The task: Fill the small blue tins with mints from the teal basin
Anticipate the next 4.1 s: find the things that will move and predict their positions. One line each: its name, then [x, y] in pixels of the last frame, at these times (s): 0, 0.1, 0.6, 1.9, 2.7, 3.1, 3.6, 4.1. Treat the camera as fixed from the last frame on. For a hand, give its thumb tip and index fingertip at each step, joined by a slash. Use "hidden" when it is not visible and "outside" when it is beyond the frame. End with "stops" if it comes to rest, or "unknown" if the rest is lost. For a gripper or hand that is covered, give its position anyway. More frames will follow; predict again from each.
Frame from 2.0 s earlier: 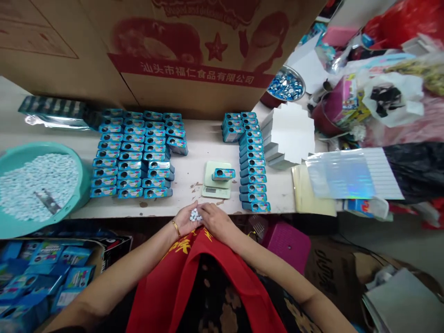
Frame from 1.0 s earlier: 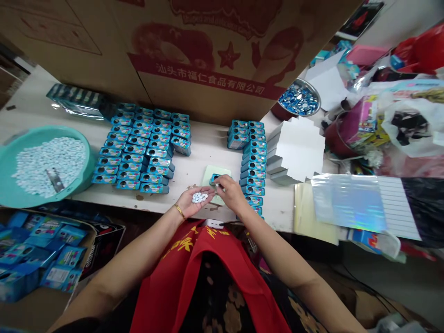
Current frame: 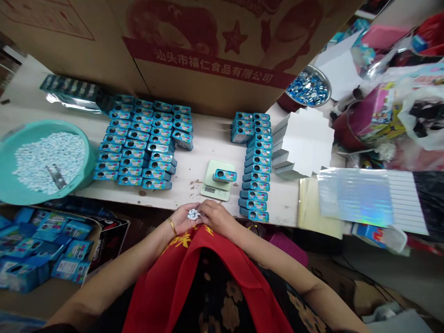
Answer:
small blue tin: [225, 176] [225, 176] [225, 176] [222, 176] [223, 176] [202, 167] [179, 146] [179, 146]
small blue tin: [241, 133] [241, 133] [241, 133] [241, 133] [241, 133] [241, 133] [238, 133] [215, 167]
handful of white mints: [194, 215] [193, 212] [194, 210] [183, 214] [169, 214] [157, 217] [150, 217] [173, 205]
left hand: [199, 205]/[201, 205] [199, 202]/[204, 202] [200, 200]/[207, 198] [187, 207]/[192, 205] [173, 205]/[176, 206] [160, 206]/[163, 206] [155, 207]/[157, 207] [177, 197]/[182, 194]
right hand: [201, 217]/[197, 214] [207, 209]/[202, 207] [224, 179]/[222, 176] [227, 178]/[226, 178] [225, 184]/[226, 168] [204, 170]/[203, 161] [224, 136]/[224, 131] [222, 165]/[218, 164]

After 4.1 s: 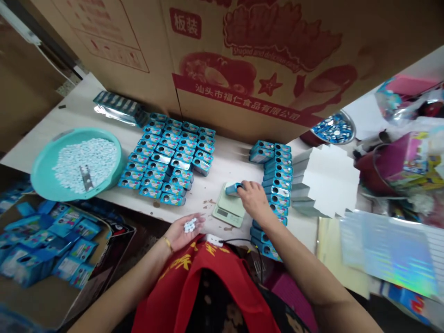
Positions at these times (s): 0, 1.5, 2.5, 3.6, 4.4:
small blue tin: [234, 190] [237, 197] [202, 174] stops
small blue tin: [262, 154] [262, 154] [258, 158] [239, 201] [233, 199]
handful of white mints: [190, 225] [197, 235] [183, 231] [195, 243] [201, 217]
left hand: [195, 217]/[200, 214] [200, 226]/[205, 227] [187, 222]/[190, 221] [202, 230]/[206, 231] [203, 208]/[209, 208]
right hand: [244, 191]/[239, 190] [242, 206]/[242, 193] [262, 161]/[259, 161] [201, 248]/[198, 241] [239, 206]/[238, 195]

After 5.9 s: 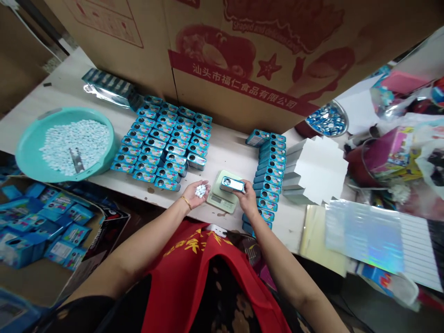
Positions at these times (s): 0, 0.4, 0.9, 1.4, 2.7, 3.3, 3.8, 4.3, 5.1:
small blue tin: [258, 138] [258, 138] [258, 138] [258, 138] [258, 138] [258, 138] [258, 138] [250, 146] [239, 183]
handful of white mints: [201, 191] [192, 212] [188, 223] [196, 217] [183, 215] [167, 212] [179, 207] [176, 217] [189, 220]
left hand: [203, 182]/[206, 182] [197, 203]/[200, 202] [195, 210]/[198, 210] [203, 209]/[206, 209] [185, 207]/[189, 205] [170, 204]/[172, 200] [181, 201]/[184, 198] [178, 209]/[181, 207] [194, 208]/[197, 209]
right hand: [235, 189]/[238, 182] [216, 213]/[212, 204] [197, 222]/[192, 220] [203, 221]/[200, 220] [246, 193]/[250, 182] [195, 174]/[195, 164] [259, 154]/[261, 144] [255, 151]/[253, 144] [199, 221]/[195, 217]

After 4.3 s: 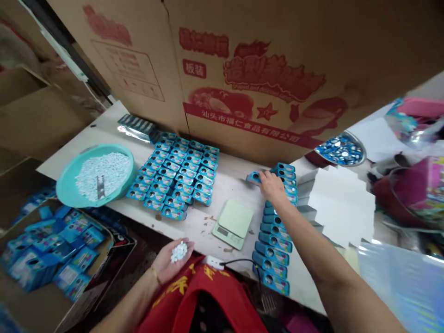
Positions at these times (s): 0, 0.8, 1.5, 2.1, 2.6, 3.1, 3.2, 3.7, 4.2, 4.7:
small blue tin: [256, 178] [237, 229] stops
handful of white mints: [179, 252] [191, 256] [196, 253] [201, 246] [200, 254] [200, 264] [201, 263] [207, 241] [198, 255] [200, 256]
left hand: [182, 242]/[185, 239] [198, 243]/[201, 244] [203, 242]/[207, 240] [204, 238]/[209, 236] [205, 248]/[210, 244] [207, 260]/[214, 253] [208, 259]/[215, 251] [213, 237]/[220, 229] [206, 241]/[210, 244] [208, 246]/[212, 246]
right hand: [261, 182]/[259, 175] [202, 259]/[197, 254] [209, 251]/[204, 247] [233, 217]/[227, 215] [219, 250]/[214, 240] [210, 260]/[208, 257] [211, 259]/[209, 255] [235, 218]/[230, 215] [206, 261]/[201, 253] [206, 262]/[202, 258]

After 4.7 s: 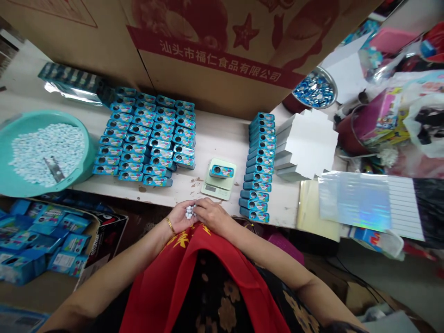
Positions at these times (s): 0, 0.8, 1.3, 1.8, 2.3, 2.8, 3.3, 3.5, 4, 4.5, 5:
small blue tin: [222, 171] [222, 171] [222, 171] [222, 171] [222, 171] [222, 171] [222, 171] [222, 171] [222, 171] [222, 171] [182, 173]
handful of white mints: [190, 212] [191, 206] [191, 211] [190, 209] [189, 210] [188, 213] [190, 210] [190, 210] [191, 208] [191, 206] [170, 210]
left hand: [197, 202]/[200, 201] [195, 198]/[202, 195] [196, 200]/[200, 200] [196, 199]/[204, 197] [194, 200]/[202, 197] [194, 200]/[204, 198] [195, 199]/[204, 198] [194, 199]/[203, 198] [195, 198]/[203, 196] [195, 195]/[203, 194] [175, 199]/[176, 201]
right hand: [196, 215]/[192, 213] [223, 169]/[217, 167] [200, 212]/[193, 208] [212, 192]/[207, 189] [209, 188]/[204, 184] [194, 214]/[191, 212] [217, 179]/[214, 176] [218, 170]/[217, 169] [220, 168]/[221, 170] [213, 177]/[214, 175] [188, 180]/[188, 172]

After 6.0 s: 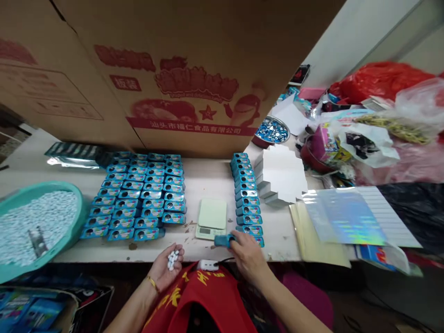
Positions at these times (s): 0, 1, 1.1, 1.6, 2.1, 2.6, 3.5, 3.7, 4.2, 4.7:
small blue tin: [224, 240] [208, 220] stops
handful of white mints: [173, 260] [180, 271] [181, 270] [185, 251] [185, 257] [186, 264] hidden hidden hidden hidden
left hand: [178, 247]/[179, 247] [184, 251]/[188, 254] [185, 250]/[189, 252] [189, 236]/[198, 234] unknown
right hand: [233, 247]/[229, 247] [185, 267]/[182, 264] [186, 267]/[181, 264] [207, 219]/[203, 218] [188, 267]/[182, 260] [191, 263]/[185, 261] [188, 272]/[184, 268] [188, 272]/[185, 270] [192, 265]/[187, 263] [208, 217]/[205, 214]

